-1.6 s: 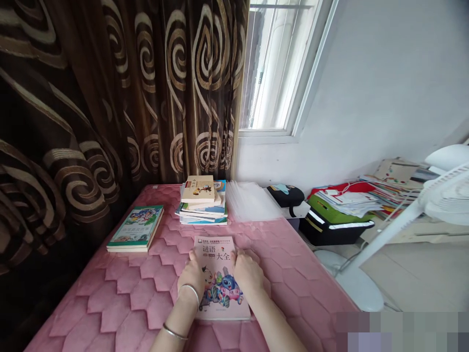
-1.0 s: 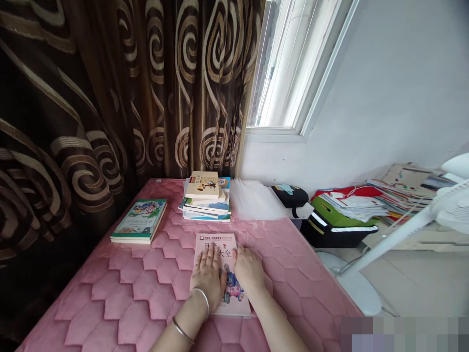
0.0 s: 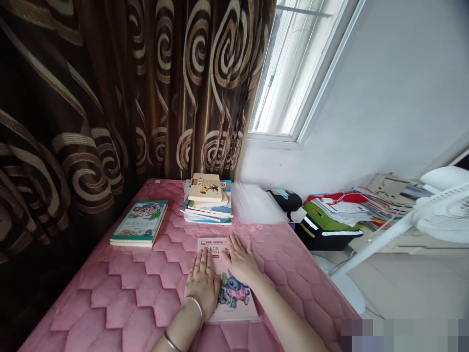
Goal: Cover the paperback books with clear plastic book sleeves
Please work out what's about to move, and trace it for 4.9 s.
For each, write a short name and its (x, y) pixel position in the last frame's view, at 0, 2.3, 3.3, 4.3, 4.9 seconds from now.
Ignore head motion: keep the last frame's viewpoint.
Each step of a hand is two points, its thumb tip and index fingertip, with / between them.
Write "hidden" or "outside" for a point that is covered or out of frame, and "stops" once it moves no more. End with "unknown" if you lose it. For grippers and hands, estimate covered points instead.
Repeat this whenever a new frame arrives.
clear plastic book sleeve: (224, 276) (229, 278) (224, 276) (226, 272) (218, 231)
left hand: (216, 275)/(210, 254) (224, 297)/(226, 271) (173, 261)/(176, 253) (184, 261)/(189, 258) (191, 264)/(191, 259)

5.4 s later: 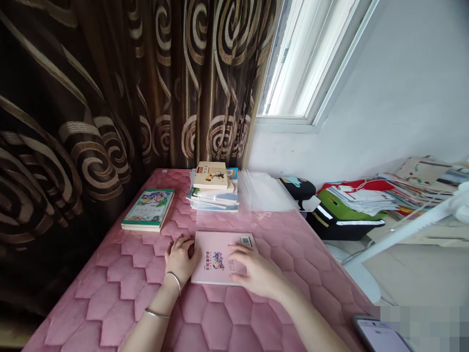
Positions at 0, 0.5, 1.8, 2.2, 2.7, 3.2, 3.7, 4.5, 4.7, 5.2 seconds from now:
left hand: (196, 249)/(196, 242) (216, 279)/(217, 255) (194, 240)/(195, 238) (192, 217)/(192, 217) (203, 219)/(201, 220) (207, 230)/(204, 223) (203, 229)/(200, 223) stops
right hand: (233, 274)/(228, 264) (244, 281)/(240, 275) (216, 248)/(204, 236) (212, 249)/(203, 235) (211, 252)/(203, 237) (212, 252)/(203, 238) (230, 236)/(226, 229) (245, 229)/(249, 221) stops

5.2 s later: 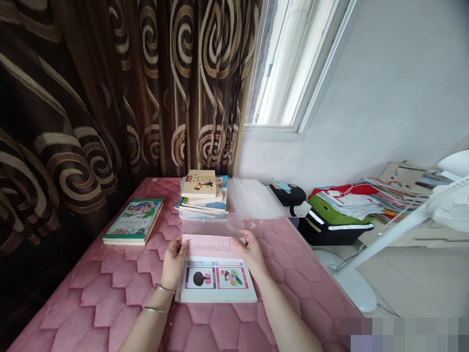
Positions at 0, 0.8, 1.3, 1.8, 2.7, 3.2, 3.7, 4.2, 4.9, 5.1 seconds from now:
left hand: (189, 240)/(189, 235) (187, 240)/(187, 235) (189, 243)/(187, 235) (191, 243)/(188, 235) (194, 243)/(189, 237) (195, 246)/(191, 238) (193, 245)/(190, 240) (194, 249)/(191, 239) (193, 245)/(190, 240) (192, 243)/(189, 241)
right hand: (233, 238)/(237, 233) (236, 243)/(237, 242) (237, 241)/(236, 244) (235, 246)/(232, 241) (235, 244)/(233, 242) (235, 241)/(234, 245) (236, 246)/(232, 240) (235, 249)/(233, 242) (235, 245)/(233, 241) (235, 244)/(233, 241)

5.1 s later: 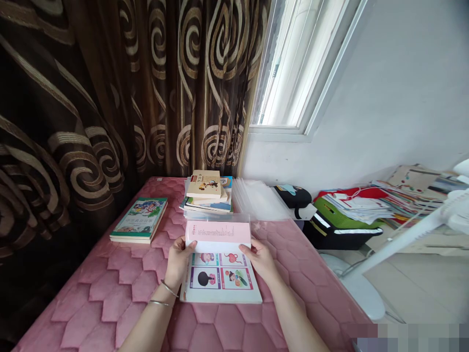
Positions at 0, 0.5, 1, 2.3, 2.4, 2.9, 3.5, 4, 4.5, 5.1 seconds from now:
left hand: (197, 242)/(194, 240) (199, 245)/(195, 240) (200, 248)/(196, 241) (199, 243)/(195, 241) (199, 243)/(196, 241) (199, 242)/(196, 240) (194, 241)/(193, 243) (193, 239)/(193, 243) (193, 241)/(193, 244) (191, 241)/(185, 236)

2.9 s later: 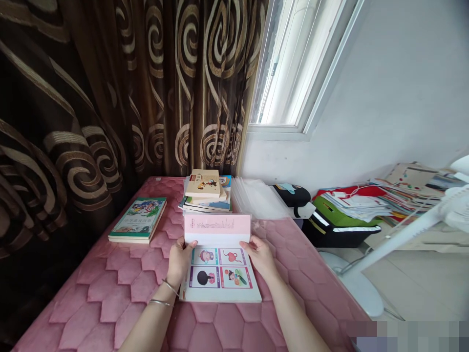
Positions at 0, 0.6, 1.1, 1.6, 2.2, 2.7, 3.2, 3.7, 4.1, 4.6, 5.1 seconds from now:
pink paperback riddle book: (219, 261) (219, 261) (219, 261) (220, 261) (219, 260) (220, 262) (219, 284) (218, 300) (217, 295) stops
clear plastic book sleeve: (217, 228) (217, 227) (217, 226) (217, 226) (217, 226) (218, 228) (215, 244) (212, 255) stops
left hand: (198, 241)/(196, 240) (193, 240)/(192, 242) (192, 238)/(192, 243) (192, 240)/(192, 244) (190, 241)/(184, 236) (228, 319)/(228, 281) (222, 335)/(238, 311) (224, 326)/(226, 288) (220, 315)/(224, 277) (212, 295)/(218, 275) (212, 263)/(215, 243)
right hand: (240, 242)/(240, 243) (243, 241)/(242, 244) (243, 241)/(243, 246) (243, 240)/(243, 246) (241, 239)/(239, 240) (243, 239)/(242, 241) (240, 250)/(241, 253) (237, 261)/(238, 261) (241, 258)/(239, 244) (212, 268)/(210, 257) (218, 269)/(209, 256)

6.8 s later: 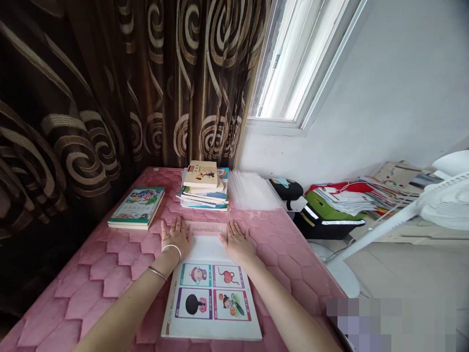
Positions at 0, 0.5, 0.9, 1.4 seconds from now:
left hand: (189, 232)/(186, 220) (211, 242)/(210, 225) (203, 236)/(200, 221) (193, 234)/(198, 220)
right hand: (221, 233)/(229, 223) (205, 229)/(210, 218) (212, 232)/(219, 223) (219, 232)/(225, 223)

